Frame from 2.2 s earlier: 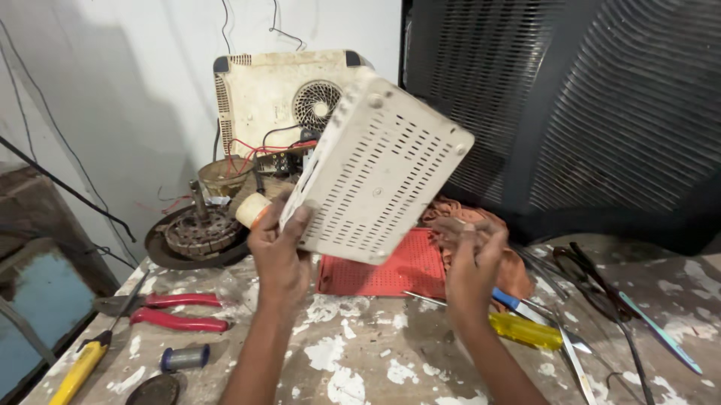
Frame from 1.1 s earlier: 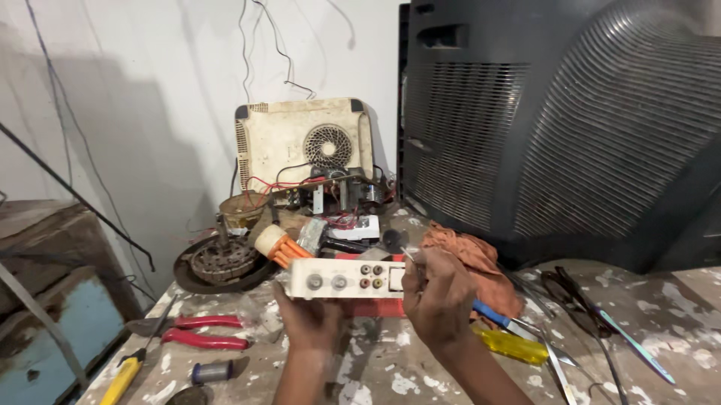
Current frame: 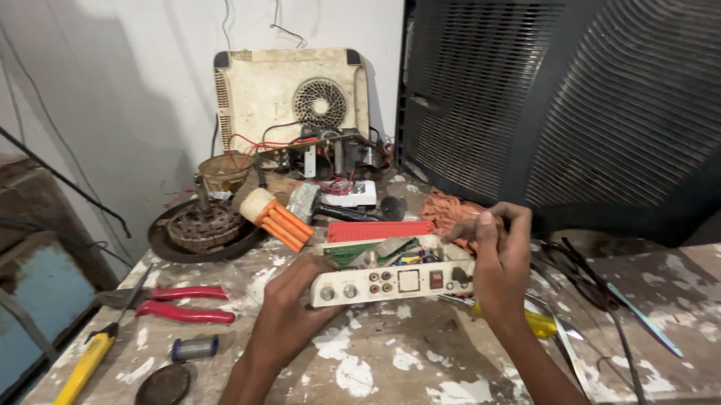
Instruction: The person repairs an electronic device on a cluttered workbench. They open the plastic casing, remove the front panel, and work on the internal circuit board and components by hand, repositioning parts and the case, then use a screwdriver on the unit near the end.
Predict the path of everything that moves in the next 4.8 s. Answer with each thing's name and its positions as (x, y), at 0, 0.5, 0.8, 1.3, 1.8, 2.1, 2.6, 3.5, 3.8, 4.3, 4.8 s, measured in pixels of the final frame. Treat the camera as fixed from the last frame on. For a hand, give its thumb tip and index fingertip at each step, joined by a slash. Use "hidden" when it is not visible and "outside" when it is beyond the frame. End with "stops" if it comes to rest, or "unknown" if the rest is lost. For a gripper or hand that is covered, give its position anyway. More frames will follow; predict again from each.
cream plastic set-top box: (389, 270) (443, 274) (447, 273) (441, 277) (437, 272) (429, 265) (434, 271) stops
left hand: (344, 307)/(336, 279) (419, 292)/(415, 275) (422, 298)/(416, 279) (416, 298)/(409, 281) (404, 309)/(404, 290) (405, 303)/(406, 298) (414, 303)/(412, 302) (411, 308)/(427, 281) (454, 289)/(450, 252) (449, 259)/(452, 239) (444, 249)/(445, 241)
right hand: (492, 220)/(491, 220) (489, 248)/(488, 248) (502, 250)/(500, 249) (497, 259)/(500, 259) (511, 260)/(513, 259) (499, 254)/(495, 253) (488, 259)/(485, 258) stops

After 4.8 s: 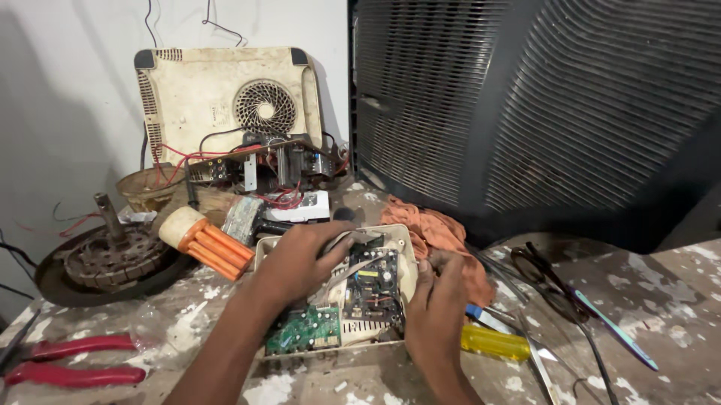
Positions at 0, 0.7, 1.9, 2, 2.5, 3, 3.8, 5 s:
small component with thin metal leads: hidden hidden (426, 263) (428, 268) (433, 281) (440, 296) hidden hidden
left hand: (350, 244)/(353, 228) (347, 240)/(342, 218) (352, 252)/(353, 214) (345, 245)/(344, 213) (338, 267)/(332, 219) (339, 277)/(340, 251) (442, 273)/(440, 255) (357, 294)/(353, 273)
right hand: (425, 263)/(430, 263) (427, 264)/(433, 264) (434, 270)/(442, 263) (438, 275)/(446, 268) (444, 281)/(457, 282) (456, 268)/(453, 258) (457, 278)/(461, 278) (467, 273)/(469, 271)

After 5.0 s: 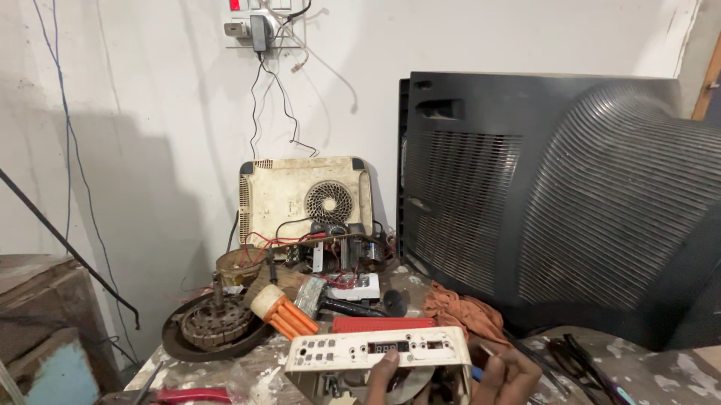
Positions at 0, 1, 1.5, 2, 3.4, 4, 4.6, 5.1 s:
cream plastic set-top box: (381, 362) (377, 378) (368, 383) (361, 384) (356, 387) (349, 365) (345, 359) (344, 356)
small component with thin metal leads: hidden (440, 375) (423, 379) (410, 372) hidden hidden hidden hidden
left hand: (404, 364)/(399, 345) (416, 392)/(412, 374) (409, 398)/(405, 381) (410, 394)/(404, 379) (400, 374)/(398, 366) (379, 351)/(387, 350) (384, 332)/(392, 337) (381, 321)/(390, 322)
right hand: (501, 354)/(505, 352) (453, 386)/(454, 367) (434, 391)/(437, 375) (422, 381)/(424, 363) (441, 393)/(414, 354) (434, 364)/(405, 327) (412, 333)/(392, 318) (414, 328)/(399, 316)

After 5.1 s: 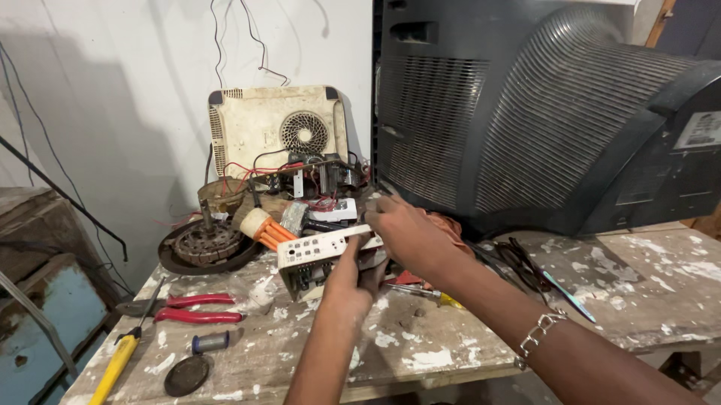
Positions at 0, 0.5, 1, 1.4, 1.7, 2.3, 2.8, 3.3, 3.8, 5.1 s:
left hand: (359, 233)/(367, 233) (359, 218)/(369, 220) (358, 214)/(368, 217) (356, 215)/(367, 215) (359, 216)/(368, 217) (362, 216)/(365, 215) (363, 214)/(366, 214) (359, 215)/(367, 213) (360, 213)/(366, 214) (361, 208)/(368, 212)
right hand: (388, 233)/(375, 224) (382, 225)/(376, 218) (383, 218)/(373, 217) (380, 218)/(374, 215) (385, 225)/(377, 213) (382, 218)/(372, 210) (383, 219)/(376, 214) (376, 218)/(377, 216) (374, 218)/(374, 213) (368, 214)/(371, 210)

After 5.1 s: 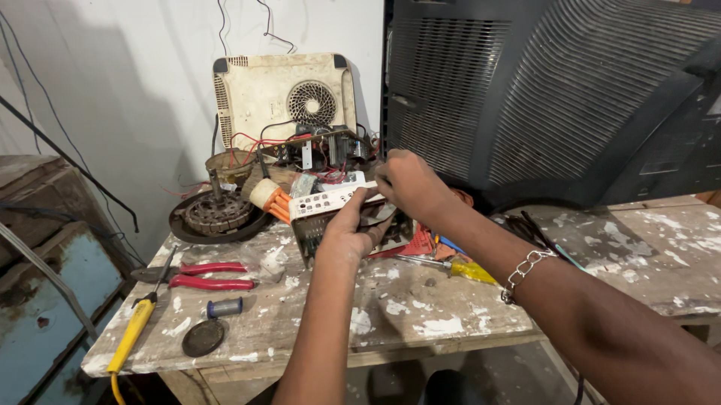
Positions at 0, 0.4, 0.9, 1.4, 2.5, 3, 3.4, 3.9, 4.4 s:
cream plastic set-top box: (340, 218) (339, 218) (338, 219) (337, 219) (339, 223) (338, 224) (348, 215) (357, 208) (371, 236)
left hand: (372, 177)/(379, 182) (370, 177)/(379, 180) (375, 180)/(381, 185) (375, 183)/(376, 184) (374, 198)/(373, 194) (372, 202)/(376, 199) (362, 178)/(369, 180) (352, 153)/(362, 158) (375, 173)/(384, 183)
right hand: (380, 183)/(382, 179) (383, 181)/(385, 180) (380, 183)/(380, 182) (379, 185)/(385, 184) (381, 192)/(379, 180) (388, 193)/(384, 187) (375, 175)/(371, 165) (377, 151)/(375, 147) (400, 185)/(402, 197)

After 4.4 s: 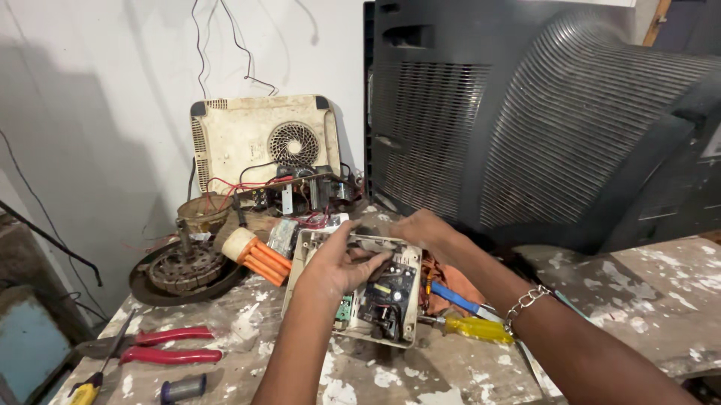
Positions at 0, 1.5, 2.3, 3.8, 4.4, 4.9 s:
cream plastic set-top box: (355, 286) (352, 304) (350, 302) (344, 299) (342, 292) (341, 289)
left hand: (357, 217)/(367, 227) (376, 271)/(385, 256) (368, 268)/(384, 253) (358, 266)/(374, 247) (355, 260)/(368, 235) (347, 253)/(359, 228)
right hand: (384, 229)/(386, 241) (401, 277)/(391, 278) (403, 253)/(390, 274) (400, 276)/(401, 265) (429, 339)/(421, 325) (426, 337)/(423, 327)

